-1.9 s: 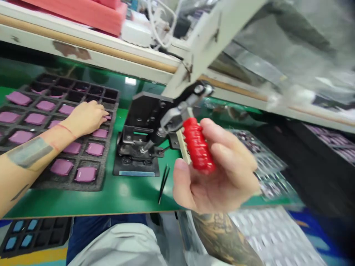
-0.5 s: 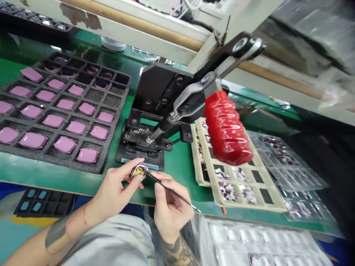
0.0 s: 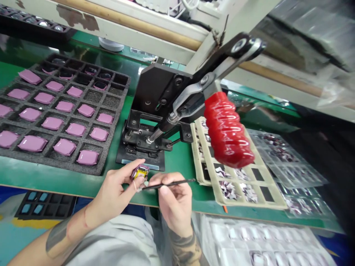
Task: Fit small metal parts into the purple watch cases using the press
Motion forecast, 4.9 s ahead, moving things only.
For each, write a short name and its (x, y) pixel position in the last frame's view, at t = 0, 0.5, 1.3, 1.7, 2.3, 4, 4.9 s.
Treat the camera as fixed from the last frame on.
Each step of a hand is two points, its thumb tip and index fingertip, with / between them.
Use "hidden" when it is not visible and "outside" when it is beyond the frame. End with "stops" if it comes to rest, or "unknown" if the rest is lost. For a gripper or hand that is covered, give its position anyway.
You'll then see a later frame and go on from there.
black tweezers: (169, 183) (182, 184) (175, 169) stops
purple watch case: (140, 174) (137, 168) (134, 173) (137, 173) (144, 180) (133, 174) (135, 169)
purple watch back cover: hidden hidden hidden hidden hidden outside (139, 181)
left hand: (142, 178)/(145, 160) (137, 170)/(137, 154) (138, 175)/(134, 157) (138, 174)/(136, 169) (147, 182)/(148, 186) (142, 183)/(135, 160) (137, 172)/(139, 161)
right hand: (163, 185)/(164, 183) (179, 185)/(180, 184) (228, 174)/(224, 166) (232, 170)/(228, 168) (151, 176)/(150, 177) outside (139, 187)/(139, 174)

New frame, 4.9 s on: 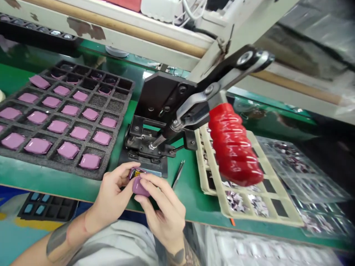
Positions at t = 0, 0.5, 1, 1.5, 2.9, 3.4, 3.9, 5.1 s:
red-handled press lever: (233, 145) (233, 145) (233, 145) outside outside outside (233, 148) (233, 148)
black tweezers: (178, 174) (178, 174) (178, 174) (178, 174) (178, 174) (178, 174) (178, 174) (175, 199)
purple watch case: (136, 174) (141, 179) (140, 173) (140, 177) (149, 153) (147, 151) hidden hidden
purple watch case: hidden hidden hidden (147, 157) (175, 172) (107, 137) (97, 101) (97, 101)
purple watch back cover: (140, 187) (141, 176) (141, 171) (140, 177) (149, 153) (147, 151) hidden hidden
left hand: (138, 178)/(141, 166) (137, 178)/(143, 167) (137, 178)/(141, 161) (143, 188)/(140, 173) (147, 177)/(156, 158) (106, 133)/(106, 131) (98, 94)/(102, 90) (141, 181)/(144, 168)
right hand: (140, 194)/(140, 180) (149, 180)/(147, 170) (218, 179)/(243, 148) (167, 144)/(174, 131) (172, 182)/(175, 167) unknown

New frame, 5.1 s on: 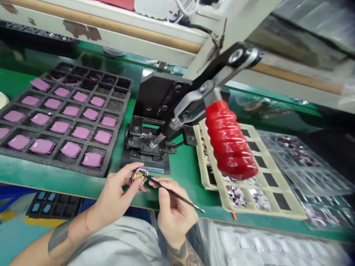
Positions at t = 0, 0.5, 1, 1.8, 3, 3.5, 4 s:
black tweezers: (176, 194) (174, 190) (177, 183) (180, 171) stops
purple watch case: (140, 176) (139, 177) (137, 173) (136, 178) (139, 187) (141, 187) (145, 188)
left hand: (142, 178)/(145, 166) (142, 179)/(145, 166) (138, 175)/(138, 160) (138, 178)/(133, 160) (142, 189)/(140, 182) (145, 192)/(143, 185) (148, 190)/(153, 188)
right hand: (162, 187)/(160, 183) (162, 183)/(161, 179) (167, 183)/(167, 176) (215, 183)/(203, 171) (248, 193)/(245, 194) (249, 193)/(249, 191) (152, 189)/(152, 188)

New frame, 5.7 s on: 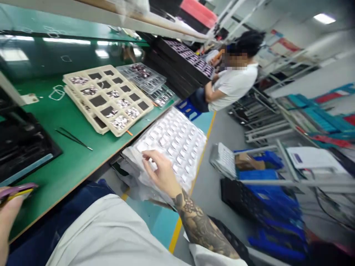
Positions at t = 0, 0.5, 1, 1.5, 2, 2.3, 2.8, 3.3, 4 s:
purple watch case: hidden hidden hidden (1, 189) outside (0, 190) (9, 189) (12, 191) outside
purple watch back cover: hidden (173, 172) (151, 155) outside outside outside (8, 188) (12, 191) outside
right hand: (145, 161)/(142, 157) (171, 180)/(170, 172) (153, 157)/(148, 154) (5, 182)/outside (14, 190)/outside (9, 183)/outside outside unknown

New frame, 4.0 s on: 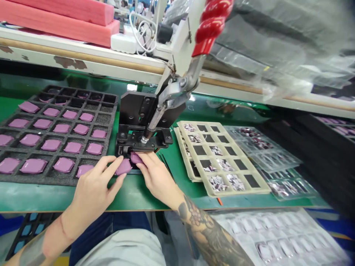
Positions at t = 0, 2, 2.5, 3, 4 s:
black tweezers: (168, 167) (168, 167) (174, 173) (181, 180) (168, 185)
purple watch case: (136, 157) (106, 120) stops
purple watch case: hidden hidden hidden (105, 159) (136, 183)
purple watch back cover: (136, 157) (106, 120) stops
left hand: (122, 172)/(124, 158) (104, 115)/(106, 115) (85, 102)/(81, 98) (104, 157)/(106, 144) (136, 186)/(137, 171)

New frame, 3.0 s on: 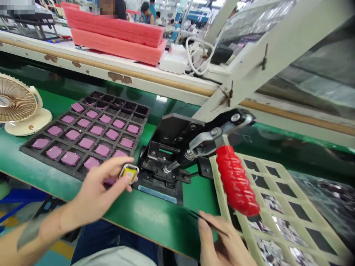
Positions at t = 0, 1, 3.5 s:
black tweezers: (210, 224) (193, 226) (208, 222)
purple watch case: (129, 174) (154, 208) (158, 214)
left hand: (129, 172)/(133, 157) (154, 212)/(158, 194) (164, 214)/(161, 205)
right hand: (201, 216)/(199, 215) (180, 219)/(181, 215) outside

